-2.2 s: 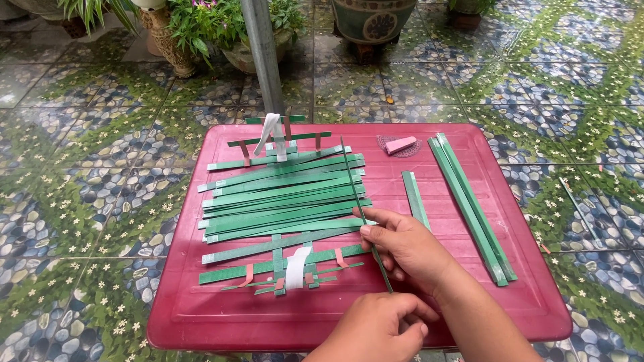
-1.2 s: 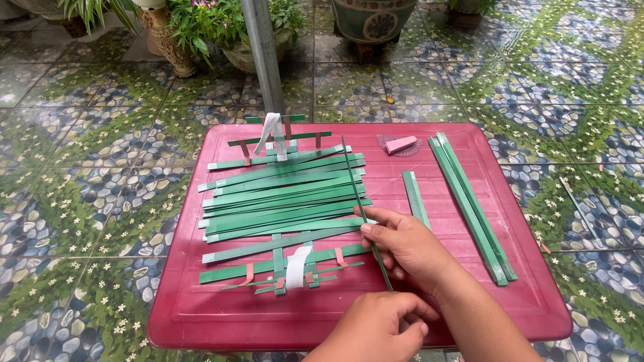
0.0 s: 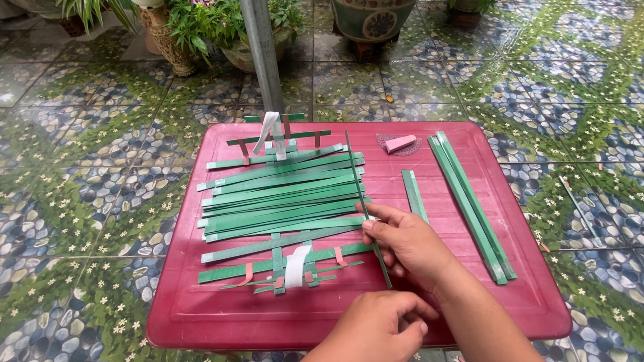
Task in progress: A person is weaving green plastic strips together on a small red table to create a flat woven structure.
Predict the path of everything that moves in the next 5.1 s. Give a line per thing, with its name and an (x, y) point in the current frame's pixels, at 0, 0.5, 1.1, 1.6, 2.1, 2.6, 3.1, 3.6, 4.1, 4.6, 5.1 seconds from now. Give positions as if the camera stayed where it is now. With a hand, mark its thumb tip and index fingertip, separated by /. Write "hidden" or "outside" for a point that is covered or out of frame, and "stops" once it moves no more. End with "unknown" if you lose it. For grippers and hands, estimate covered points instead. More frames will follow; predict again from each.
long green plastic strip: (365, 213) (366, 212) (399, 209) (460, 240) (437, 210) (418, 212) (413, 217) (407, 218) (402, 211) (445, 201) (451, 216)
left hand: (418, 326)/(441, 323) (420, 326)/(440, 322) (419, 324)/(436, 318) (418, 324)/(429, 317) (417, 316)/(429, 309) (406, 293)/(413, 293) (408, 294)/(412, 294) (403, 291)/(410, 292) (398, 284)/(408, 284) (405, 295)/(416, 289) (405, 296)/(417, 290)
right hand: (365, 225)/(357, 205) (365, 225)/(357, 205) (399, 216)/(392, 198) (447, 247)/(458, 243) (425, 231)/(423, 233) (406, 228)/(394, 227) (400, 232)/(389, 234) (401, 234)/(382, 227) (402, 229)/(384, 219) (447, 215)/(435, 202) (440, 225)/(455, 213)

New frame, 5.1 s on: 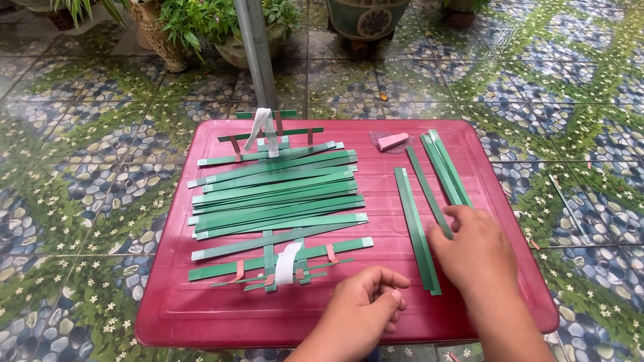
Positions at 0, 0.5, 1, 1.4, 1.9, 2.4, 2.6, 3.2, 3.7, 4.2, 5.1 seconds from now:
short green plastic strip: (415, 229) (417, 232) (432, 213) (408, 242) (423, 252) (427, 258) (430, 259) (434, 257) (401, 221) (368, 197) (341, 199)
short green plastic strip: (420, 229) (420, 232) (434, 213) (410, 242) (424, 252) (429, 259) (432, 259) (436, 257) (402, 221) (370, 197) (343, 199)
left hand: (395, 294)/(406, 288) (394, 294)/(406, 288) (391, 280)/(392, 256) (392, 291)/(403, 275) (397, 292)/(406, 279) (395, 291)/(402, 291) (396, 293)/(399, 293) (397, 291)/(407, 280) (407, 296)/(411, 289) (415, 318)/(394, 331) (414, 316)/(412, 321)
right hand: (431, 223)/(446, 211) (419, 250)/(427, 239) (406, 254)/(403, 252) (395, 280)/(388, 276) (394, 284)/(393, 288) (397, 287)/(395, 293) (401, 289)/(397, 292) (401, 286)/(394, 290) (395, 257)/(392, 262) (364, 201)/(373, 213) (338, 197)/(342, 212)

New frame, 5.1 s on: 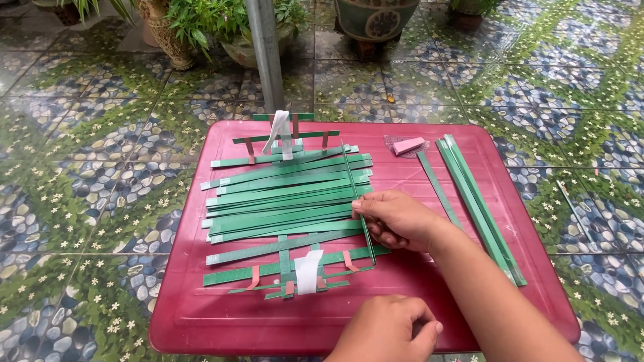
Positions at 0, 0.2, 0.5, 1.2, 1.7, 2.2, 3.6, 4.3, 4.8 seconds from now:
short green plastic strip: (358, 204) (358, 204) (359, 203) (359, 203) (360, 197) (346, 192) (363, 188) (362, 189) (359, 195)
short green plastic strip: (360, 204) (360, 204) (360, 203) (361, 203) (362, 197) (348, 192) (365, 188) (364, 189) (361, 195)
right hand: (355, 202)/(359, 217) (355, 201)/(360, 218) (355, 201)/(360, 218) (356, 201)/(360, 218) (358, 196)/(361, 213) (344, 192)/(344, 210) (361, 189)/(361, 206) (359, 190)/(361, 207) (356, 194)/(358, 212)

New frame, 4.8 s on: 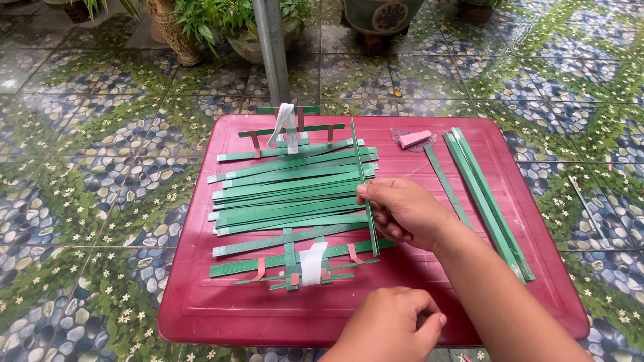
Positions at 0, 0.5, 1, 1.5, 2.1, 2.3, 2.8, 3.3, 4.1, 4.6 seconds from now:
short green plastic strip: (364, 187) (368, 188) (370, 188) (372, 187) (364, 198) (346, 226) (180, 214) (193, 188) (236, 191) (240, 218)
short green plastic strip: (366, 187) (370, 188) (372, 188) (373, 187) (365, 198) (348, 226) (182, 213) (195, 188) (239, 191) (256, 213)
green woven strip structure: (294, 197) (294, 197) (294, 197) (294, 197) (294, 197) (294, 197) (294, 197) (293, 200) (318, 206) (315, 208)
left hand: (441, 318)/(436, 325) (440, 319)/(436, 324) (440, 319)/(436, 324) (439, 320)/(435, 325) (308, 215)/(319, 218) (331, 215)/(334, 218) (189, 193)/(214, 197) (201, 207)/(205, 213) (240, 214)/(246, 216) (257, 198)/(274, 190)
right hand: (361, 187)/(363, 205) (366, 191)/(365, 209) (367, 193)/(363, 208) (370, 191)/(364, 207) (358, 211)/(357, 227) (342, 247)/(354, 267) (372, 220)/(366, 225) (356, 287)/(331, 266) (353, 307)/(349, 301) (316, 230)/(312, 235)

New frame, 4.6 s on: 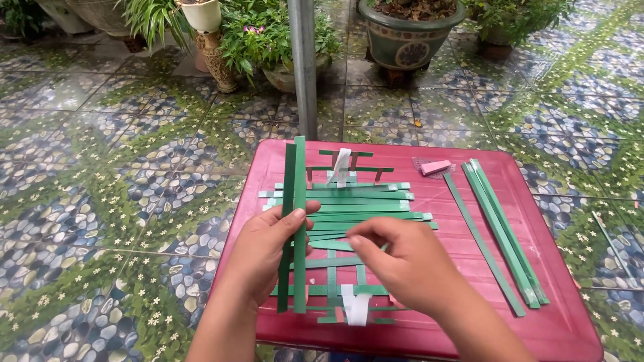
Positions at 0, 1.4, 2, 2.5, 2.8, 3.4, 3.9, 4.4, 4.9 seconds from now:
short green plastic strip: (287, 227) (264, 230) (276, 228) (268, 230) (268, 229) (258, 236) (267, 233) stops
short green plastic strip: (300, 224) (431, 237) (441, 242) stops
left hand: (303, 211)/(315, 206) (271, 222)/(272, 206) (281, 216)/(279, 203) (267, 221)/(276, 211) (270, 216)/(270, 206) (264, 225)/(261, 210) (270, 221)/(267, 207) (276, 220)/(272, 203) (275, 220)/(272, 203)
right hand: (353, 240)/(348, 245) (430, 242)/(439, 253) (442, 232)/(433, 256) (436, 228)/(430, 258) stops

